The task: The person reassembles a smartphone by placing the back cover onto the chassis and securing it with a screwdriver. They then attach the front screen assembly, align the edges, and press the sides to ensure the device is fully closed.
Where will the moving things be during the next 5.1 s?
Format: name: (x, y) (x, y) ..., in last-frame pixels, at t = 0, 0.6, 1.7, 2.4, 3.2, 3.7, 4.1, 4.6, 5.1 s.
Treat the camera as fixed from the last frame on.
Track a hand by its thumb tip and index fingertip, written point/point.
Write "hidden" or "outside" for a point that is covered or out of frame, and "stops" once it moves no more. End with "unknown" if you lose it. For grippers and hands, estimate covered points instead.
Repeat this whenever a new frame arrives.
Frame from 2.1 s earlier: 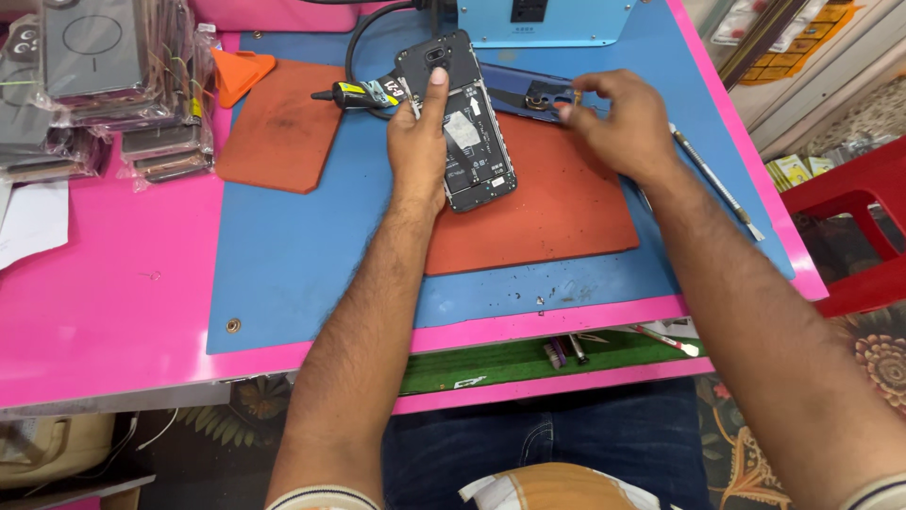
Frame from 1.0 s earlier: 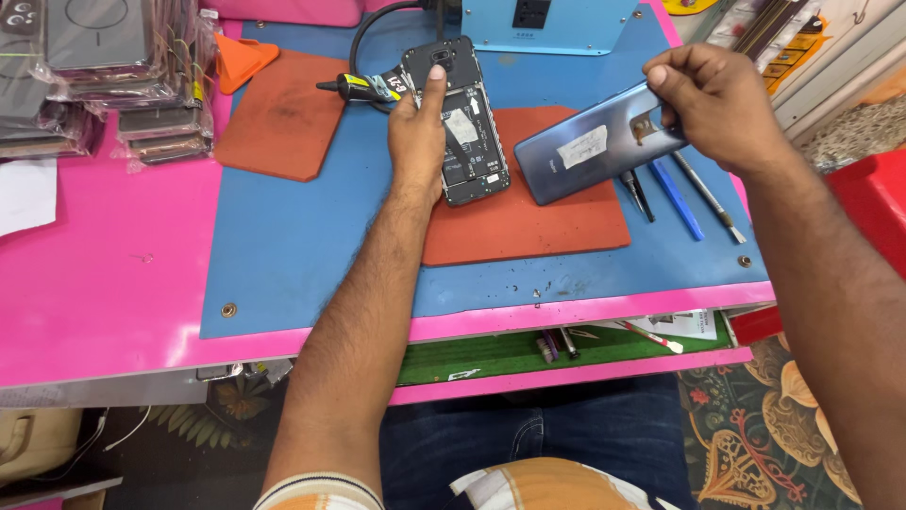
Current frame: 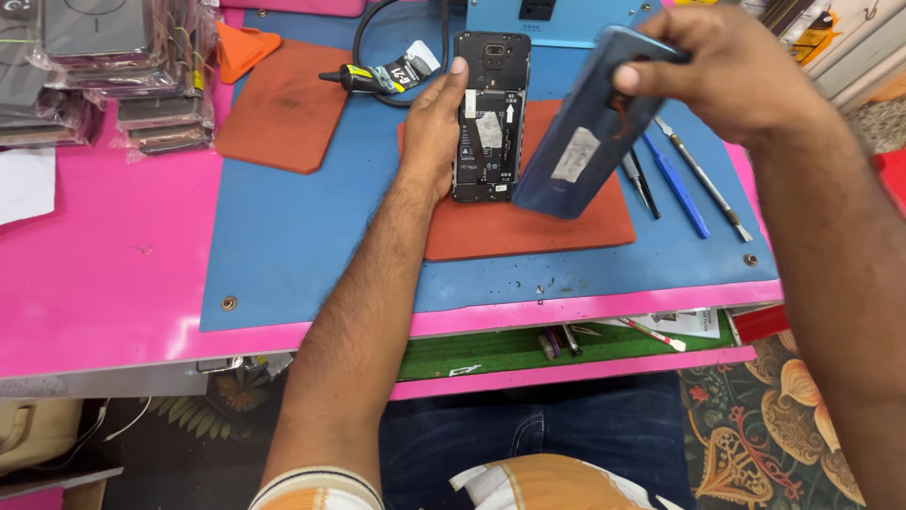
black smartphone chassis with screen: (490, 118) (471, 119) (478, 131) (481, 131) (485, 136) (488, 141) stops
blue phone back cover: (592, 125) (500, 130) (500, 152) (504, 147) (503, 144) (510, 165) (514, 167) (499, 178) (502, 179)
left hand: (456, 63)/(485, 76) (452, 61)/(495, 76) (485, 91)/(489, 94) (505, 104)/(494, 117) (477, 83)/(491, 89) (486, 90)/(497, 106) (492, 97)/(498, 114) stops
right hand: (610, 81)/(616, 67) (493, 75)/(498, 52) (515, 133)/(508, 58) (515, 113)/(511, 61) (531, 91)/(529, 56) (527, 100)/(522, 80) (534, 102)/(527, 96) (540, 215)/(541, 203) (550, 197)/(554, 199)

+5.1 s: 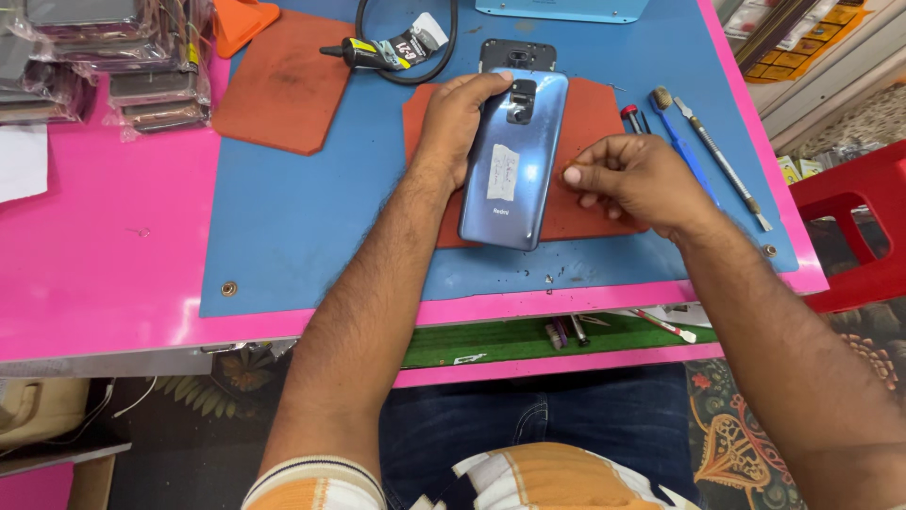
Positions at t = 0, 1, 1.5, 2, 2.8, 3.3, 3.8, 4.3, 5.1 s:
black smartphone chassis with screen: (507, 120) (514, 136) (520, 135) (532, 132) (557, 133) (554, 137) (552, 138) (550, 142) (562, 133)
blue phone back cover: (512, 160) (522, 177) (528, 178) (540, 180) (556, 187) (562, 192) (558, 194) (554, 177) (577, 145)
left hand: (502, 76)/(508, 87) (528, 96)/(527, 113) (537, 98)/(541, 114) (555, 100)/(557, 123) (581, 121)/(583, 133) (589, 136)/(578, 144) (588, 136)/(578, 142) (579, 113)/(577, 125) (597, 113)/(586, 107)
right hand: (563, 180)/(568, 183) (597, 171)/(585, 155) (588, 178)/(583, 146) (588, 167)/(579, 158) (597, 160)/(586, 155) (601, 144)/(592, 129) (599, 153)/(582, 126) (600, 141)/(592, 115) (608, 139)/(667, 85)

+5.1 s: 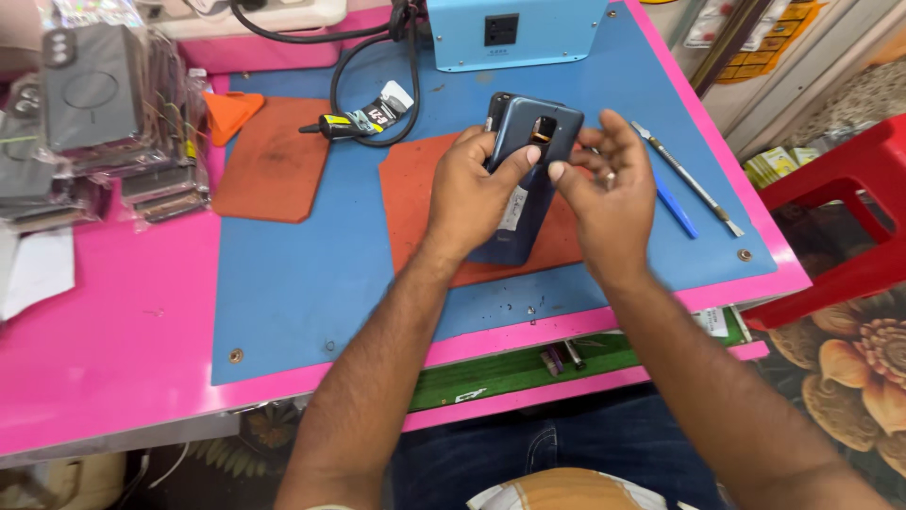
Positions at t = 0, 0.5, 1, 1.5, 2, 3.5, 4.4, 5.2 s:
black smartphone chassis with screen: (510, 173) (524, 153) (517, 160) (520, 170) (505, 172) (503, 174) (481, 215) (454, 208)
blue phone back cover: (525, 181) (542, 159) (530, 173) (528, 176) (516, 178) (531, 188) (512, 228) (514, 249)
left hand: (535, 151)/(527, 146) (564, 150)/(541, 142) (564, 149)/(551, 126) (530, 151)/(557, 97) (536, 166)/(535, 128) (539, 151)/(511, 110) (500, 187)/(490, 158) (440, 163)/(450, 167)
right hand: (553, 172)/(599, 114) (493, 202)/(545, 142) (496, 221)/(539, 141) (493, 224)/(544, 138) (480, 225)/(535, 142) (537, 229)/(508, 179) (521, 251)/(542, 179) (512, 242)/(507, 224)

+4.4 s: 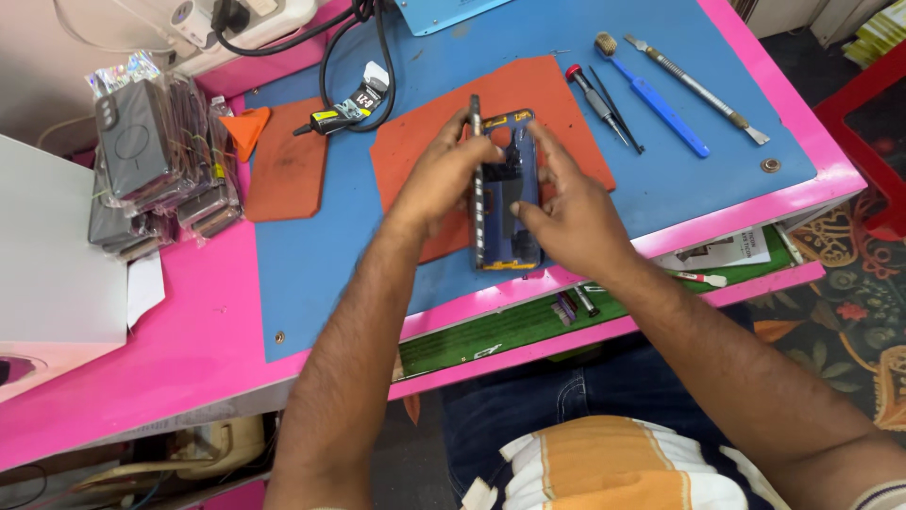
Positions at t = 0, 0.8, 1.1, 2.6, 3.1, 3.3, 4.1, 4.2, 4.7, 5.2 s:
black smartphone chassis with screen: (478, 181) (461, 178) (440, 195) (425, 191) (425, 191) (425, 191) (425, 193) (421, 191) (493, 69) (693, 443)
blue phone back cover: (508, 190) (521, 210) (526, 204) (538, 172) (534, 182) (536, 178) (551, 190) (556, 185) (552, 167) (519, 154)
left hand: (488, 150)/(483, 119) (438, 135)/(451, 137) (428, 150)/(424, 143) (495, 149)/(479, 129) (490, 157)/(485, 131) (486, 159)/(472, 132) (503, 166)/(493, 126) (506, 163)/(491, 125) (500, 158)/(475, 130) (465, 151)/(446, 132)
right hand: (520, 212)/(533, 131) (516, 203)/(510, 185) (518, 193)/(510, 181) (515, 140)/(527, 131) (516, 157)/(528, 140) (497, 122)/(506, 111) (423, 183)/(455, 148) (418, 175)/(431, 146) outside (712, 381)/(668, 393)

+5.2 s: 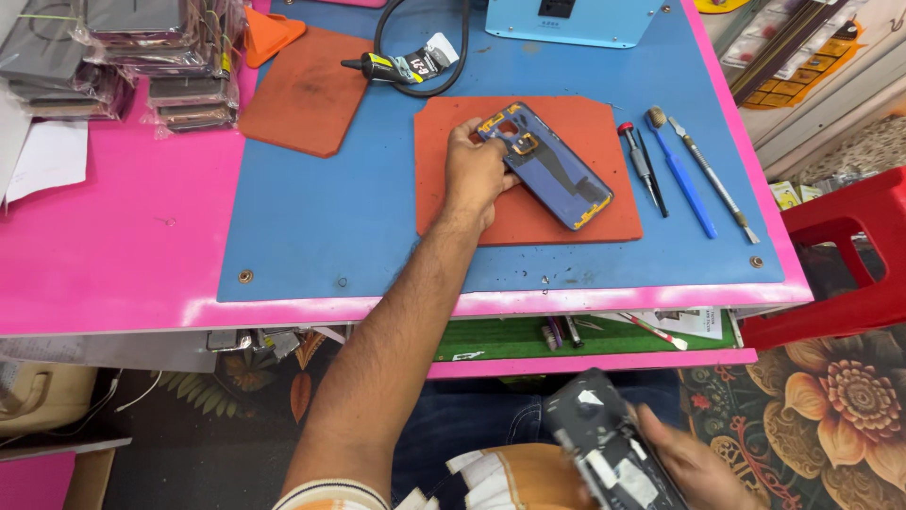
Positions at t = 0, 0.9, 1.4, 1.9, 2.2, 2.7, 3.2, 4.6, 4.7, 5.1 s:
black smartphone chassis with screen: (620, 460) (545, 168) (540, 163) (544, 167) (539, 163) (549, 166) (546, 150) (572, 139) (567, 145) (572, 174)
blue phone back cover: (545, 166) (541, 168) (536, 168) (540, 172) (536, 166) hidden hidden (572, 137) (567, 141) (571, 167)
left hand: (502, 143)/(481, 119) (477, 122)/(502, 126) (471, 114)/(498, 125) (483, 118)/(496, 123) (487, 121)/(494, 118) (489, 121)/(496, 114) (473, 108)/(481, 96) (550, 171)/(551, 147) (551, 171)/(553, 147) (543, 136)/(552, 120)
right hand: (648, 409)/(602, 415) (536, 175)/(534, 134) (521, 187)/(522, 141) (521, 191)/(521, 149) (517, 211)/(520, 147) (559, 163)/(552, 141) (582, 168)/(572, 150) (606, 165)/(597, 136) (607, 165)/(599, 141) (599, 182)/(600, 154)

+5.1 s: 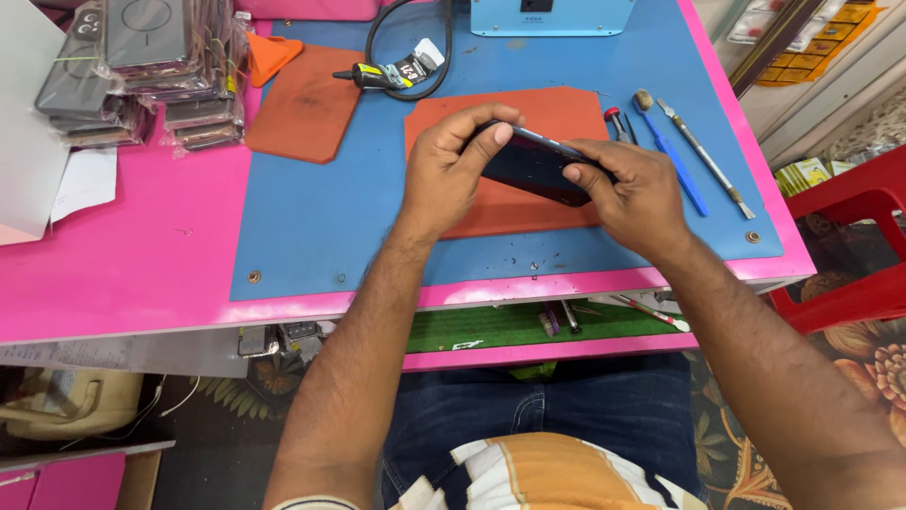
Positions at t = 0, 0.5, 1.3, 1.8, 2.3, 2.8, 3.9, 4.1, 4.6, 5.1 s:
black smartphone chassis with screen: (535, 163) (537, 144) (554, 132) (543, 138) (527, 155) (526, 176) (523, 181) (514, 177) stops
blue phone back cover: (538, 156) (541, 140) (546, 139) (549, 138) (529, 149) (526, 171) (523, 177) (514, 172) stops
left hand: (505, 128)/(514, 112) (504, 120)/(502, 91) (532, 139)/(533, 125) (545, 135)/(540, 106) (532, 158)/(537, 141) (546, 176)/(548, 160) (553, 183)/(547, 177) (547, 173)/(539, 165) (543, 158)/(537, 152) (546, 148)/(520, 168)
right hand: (568, 169)/(567, 141) (576, 152)/(572, 133) (529, 196)/(587, 100) (535, 172)/(557, 117) (556, 154)/(554, 132) (573, 172)/(564, 155) (579, 174)/(571, 162) (575, 159)/(563, 143) (569, 162)/(574, 153) (582, 156)/(574, 140)

